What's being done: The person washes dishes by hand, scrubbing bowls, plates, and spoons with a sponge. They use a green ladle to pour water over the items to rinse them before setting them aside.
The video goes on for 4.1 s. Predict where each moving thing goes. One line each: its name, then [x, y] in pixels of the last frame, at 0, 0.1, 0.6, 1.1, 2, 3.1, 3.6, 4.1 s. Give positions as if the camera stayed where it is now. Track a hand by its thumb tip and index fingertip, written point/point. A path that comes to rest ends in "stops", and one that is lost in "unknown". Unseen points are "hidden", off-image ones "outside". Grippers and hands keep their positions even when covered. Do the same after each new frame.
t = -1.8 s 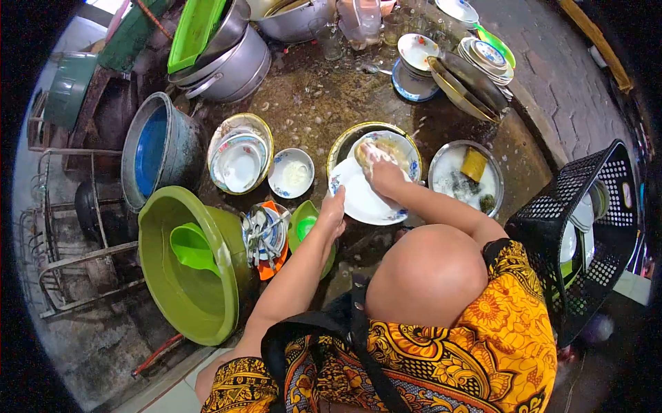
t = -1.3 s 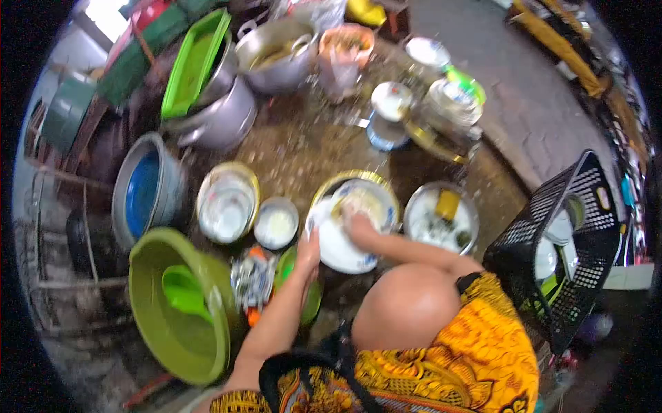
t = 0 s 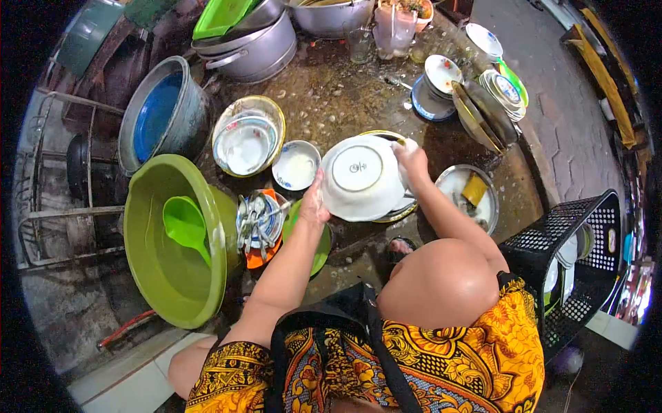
white plate with blue flowers: [361, 178] [356, 175] [350, 178] [357, 174] [241, 114] [243, 151] stops
soapy yellow sponge: [403, 148] [398, 157] [363, 164] [390, 154] [388, 189] [355, 189] [371, 178] [369, 167]
metal spoon: hidden hidden [414, 196] hidden hidden [341, 178] [363, 218] [343, 230]
left hand: [322, 168]/[338, 164] [319, 162]/[333, 158] [322, 157]/[339, 155] [321, 155]/[337, 151] [248, 122]/[241, 129] [339, 175]/[349, 176] [370, 205]/[372, 207] [342, 230]/[345, 238]
right hand: [395, 152]/[398, 149] [389, 165]/[395, 153] [362, 188]/[360, 166] [384, 159]/[389, 149] [396, 197]/[395, 184] [351, 192]/[353, 190] [369, 183]/[376, 168] [374, 162]/[373, 166]

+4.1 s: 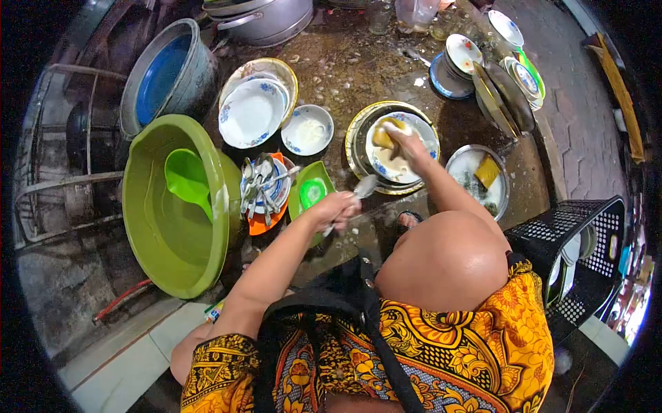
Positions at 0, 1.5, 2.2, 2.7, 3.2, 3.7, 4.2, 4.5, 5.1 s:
white plate with blue flowers: [401, 150] [402, 142] [386, 163] [376, 149] [372, 142] [372, 149] [367, 137] [392, 142] [393, 148]
soapy yellow sponge: [386, 135] [380, 151] [389, 138] [390, 143] [387, 160] [386, 157] [374, 130] [428, 120] [403, 131]
left hand: [353, 198]/[355, 207] [366, 134]/[361, 127] [348, 136]/[351, 143] [346, 138]/[345, 136] [334, 131]/[334, 128] [335, 143]/[338, 140] [342, 125]/[356, 132] [344, 130]/[358, 128] [354, 124]/[369, 128]
right hand: [392, 130]/[389, 135] [380, 160]/[382, 145] [389, 159]/[386, 144] [394, 164]/[382, 145] [384, 176]/[377, 167] [389, 174]/[389, 165] [382, 146]/[380, 132] [421, 125]/[428, 114] [391, 140]/[398, 122]

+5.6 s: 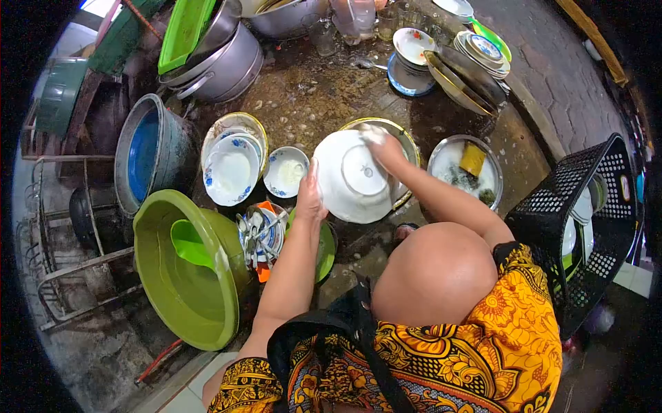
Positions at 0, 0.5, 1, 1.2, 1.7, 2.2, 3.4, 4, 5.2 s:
white plate with blue flowers: [356, 176] [310, 166] [225, 144] [237, 159] [230, 171] stops
soapy yellow sponge: [371, 136] [336, 195] [395, 167] [395, 159] [386, 158] [366, 173] [372, 178] [376, 182] [380, 182]
left hand: [314, 160]/[332, 156] [277, 164]/[285, 154] [230, 152]/[226, 156] [243, 165]/[240, 167] [261, 180]/[253, 173] [355, 170]/[353, 165] [359, 177]/[358, 171] [365, 180]/[364, 172] [370, 178]/[369, 171]
right hand: [363, 142]/[367, 133] [352, 200]/[334, 196] [393, 170]/[402, 157] [392, 168]/[399, 160] [394, 161]/[398, 151] [379, 165]/[377, 158] [409, 137]/[404, 121] [415, 125]/[416, 115] [387, 174]/[385, 160]

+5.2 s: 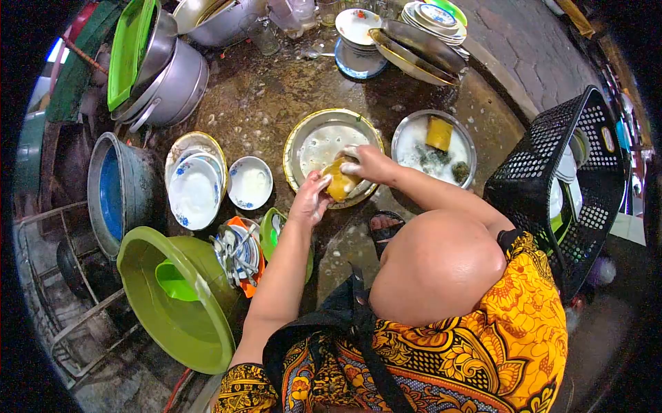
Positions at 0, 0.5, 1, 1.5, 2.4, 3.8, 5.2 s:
soapy yellow sponge: [340, 178] [408, 139] [410, 145] [407, 158] [408, 158] [406, 128] [314, 162]
metal spoon: hidden hidden [319, 173] [319, 173] hidden [344, 167] [303, 203]
left hand: [329, 176]/[327, 168] [302, 180]/[293, 177] [293, 174]/[287, 172] [291, 173]/[285, 163] [332, 174]/[338, 168] [334, 170]/[334, 167] [307, 189]/[318, 200]
right hand: [346, 168]/[342, 154] [421, 138]/[425, 127] [426, 146]/[422, 137] [423, 159]/[425, 156] [419, 173]/[412, 152] [403, 137]/[403, 123] [301, 157]/[298, 160]

